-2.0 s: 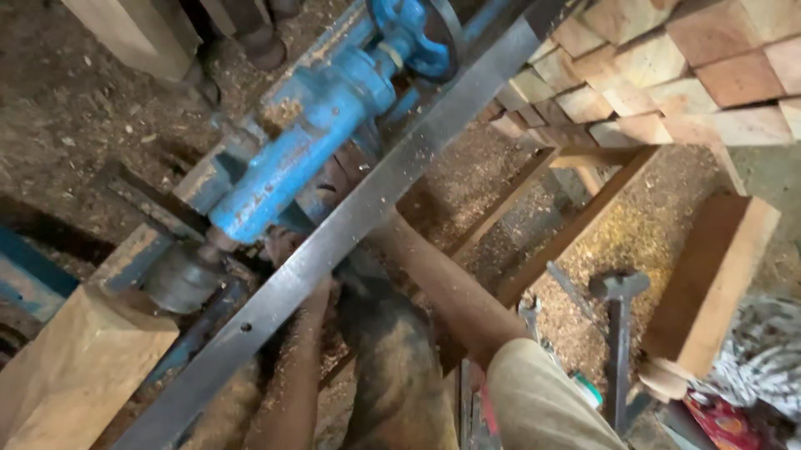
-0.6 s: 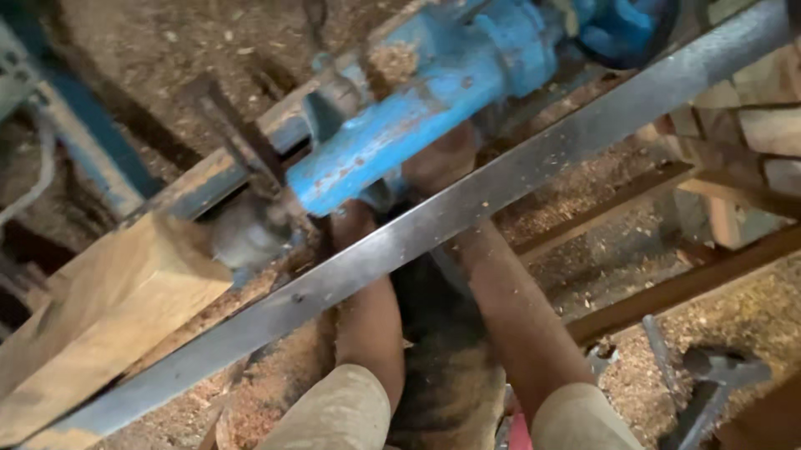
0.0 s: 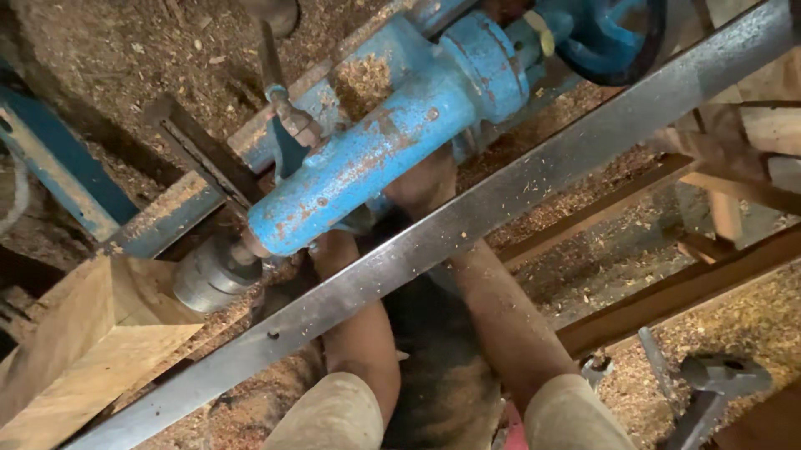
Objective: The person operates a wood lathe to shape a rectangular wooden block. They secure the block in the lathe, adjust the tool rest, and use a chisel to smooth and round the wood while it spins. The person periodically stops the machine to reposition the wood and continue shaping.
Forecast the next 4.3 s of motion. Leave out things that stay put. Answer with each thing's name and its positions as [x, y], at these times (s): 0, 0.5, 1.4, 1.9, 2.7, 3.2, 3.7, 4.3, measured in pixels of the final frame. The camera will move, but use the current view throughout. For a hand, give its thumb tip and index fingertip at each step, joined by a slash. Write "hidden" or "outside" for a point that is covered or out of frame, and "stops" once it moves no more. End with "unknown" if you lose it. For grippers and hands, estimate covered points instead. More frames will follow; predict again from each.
large open-ended steel spanner: [593, 375] [593, 375] [593, 375] [593, 375] [593, 375] [593, 375] [582, 370] [455, 192]
left hand: [354, 208]/[351, 213] [352, 219]/[348, 224] [359, 209]/[352, 213] [365, 206]/[357, 211] [399, 339]/[390, 308] [325, 338]/[314, 281] [315, 293]/[312, 253] [312, 304]/[313, 264]
right hand: [364, 153]/[370, 115] [359, 153]/[365, 116] [355, 153]/[361, 119] [358, 158]/[365, 125] [445, 243]/[466, 218] outside [576, 389]/[574, 383] [468, 209]/[460, 207]

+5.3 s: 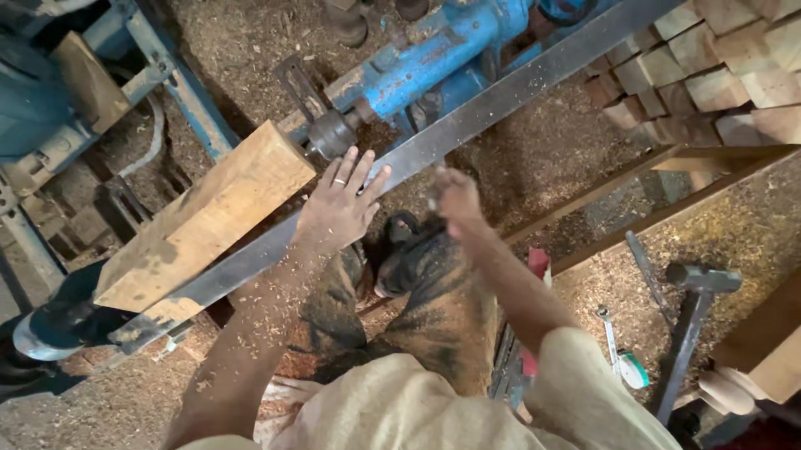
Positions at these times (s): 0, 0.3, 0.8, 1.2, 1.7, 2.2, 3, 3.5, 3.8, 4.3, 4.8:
large open-ended steel spanner: [441, 169] [496, 130] [496, 140] [496, 147] [447, 163] [459, 147] [477, 104] [479, 105] [474, 102] [472, 112] [478, 114]
left hand: [377, 203]/[387, 165] [377, 206]/[387, 168] [377, 203]/[387, 169] [378, 207]/[388, 169] [379, 204]/[389, 167] [379, 207]/[388, 168] [378, 209]/[387, 171] [380, 212]/[388, 175] [384, 203]/[394, 164] [592, 147]/[580, 147] [572, 158]/[566, 158]
right hand: [440, 173]/[434, 174] [509, 141]/[505, 143] [512, 126]/[509, 118] [498, 145]/[492, 151] [459, 162]/[453, 173] [469, 166]/[468, 186] [529, 114]/[514, 94] [534, 100]/[526, 85] [520, 92]/[520, 80] [555, 120]/[555, 124] [578, 97]/[573, 113]

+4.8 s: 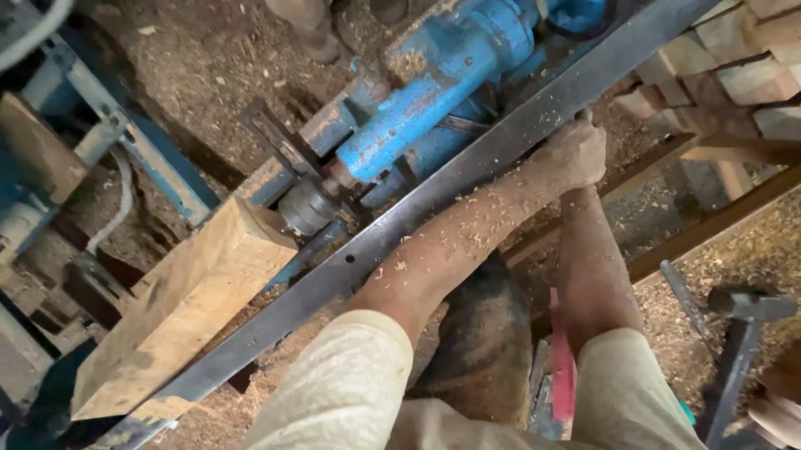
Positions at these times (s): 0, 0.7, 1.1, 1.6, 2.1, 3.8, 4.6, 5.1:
large open-ended steel spanner: [476, 127] [394, 199] [414, 252] [430, 244] [432, 248] [596, 317] outside hidden
blue tailstock handwheel with dark rim: [581, 13] [581, 13] [581, 13] [581, 13] [581, 13] [581, 13] [581, 13] outside
left hand: [589, 172]/[582, 172] [497, 251]/[489, 249] [514, 265]/[510, 254] [207, 399]/[179, 376] [187, 420]/[148, 405] [230, 369]/[203, 346] [269, 229]/[246, 207] [268, 246]/[238, 222]
right hand: [592, 102]/[586, 117] [479, 205]/[479, 210] [484, 196]/[485, 202] [434, 164]/[425, 183] [439, 190]/[438, 193] [571, 250]/[568, 245] [619, 35]/outside outside

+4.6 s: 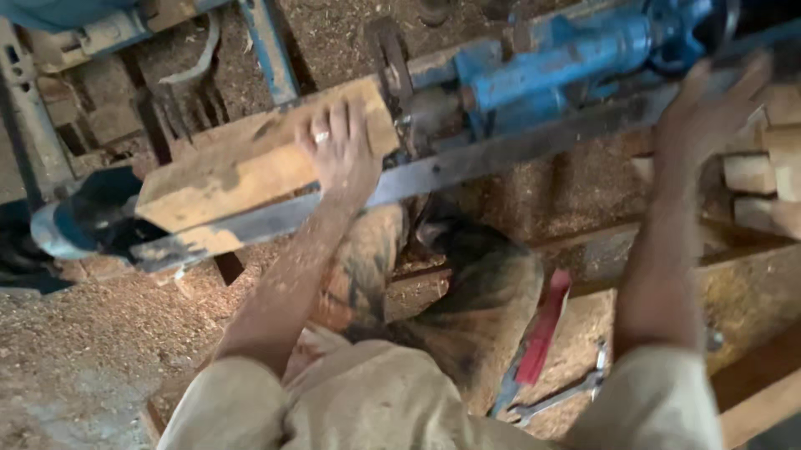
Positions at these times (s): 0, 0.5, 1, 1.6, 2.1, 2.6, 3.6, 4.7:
rectangular wooden block: [265, 156] [262, 157] [261, 160] [266, 162] [262, 153] [276, 149] [263, 160] [222, 120]
blue tailstock handwheel with dark rim: [691, 31] [686, 21] [683, 19] [680, 18] stops
left hand: [360, 128]/[353, 100] [354, 142]/[347, 107] [355, 138]/[344, 98] [373, 143]/[363, 102] [400, 105]/[377, 74] [432, 129]/[433, 120] [260, 188]/[215, 138] [229, 207]/[151, 154]
right hand: [691, 85]/[756, 59] outside unknown

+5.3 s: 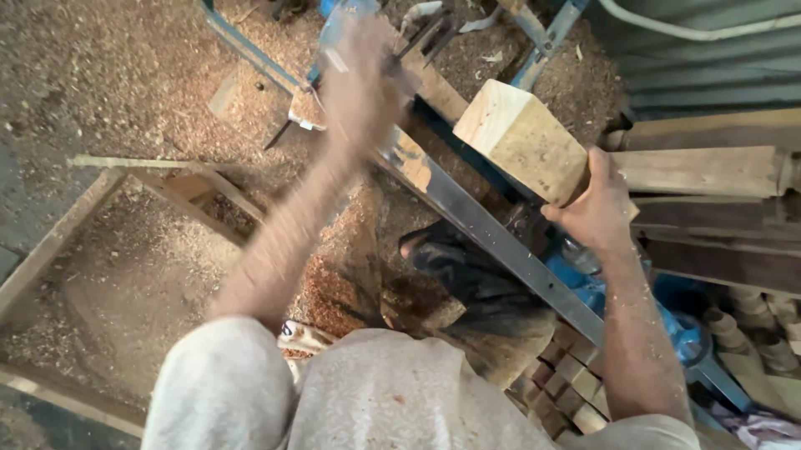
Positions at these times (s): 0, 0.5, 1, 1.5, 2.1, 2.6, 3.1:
rectangular wooden block: [536, 148] [524, 151] [515, 169] [516, 174] [507, 165] stops
right hand: [544, 210]/[586, 147] [539, 208]/[565, 138] [531, 216]/[558, 151] [523, 222]/[549, 158] [513, 218]/[540, 160] stops

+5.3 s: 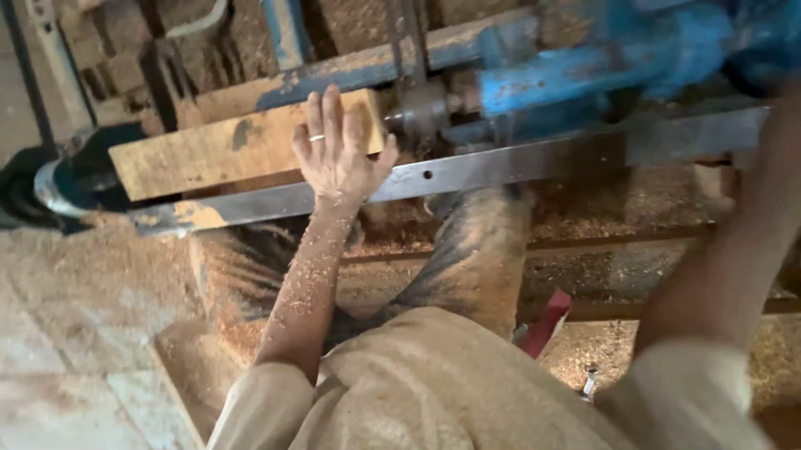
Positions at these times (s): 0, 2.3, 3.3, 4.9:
blue tailstock handwheel with dark rim: [766, 50] [770, 23] outside hidden
left hand: [385, 132]/[352, 100] [388, 131]/[355, 103] [387, 129]/[356, 108] [375, 134]/[341, 121]
right hand: [731, 114]/[742, 96] outside outside unknown

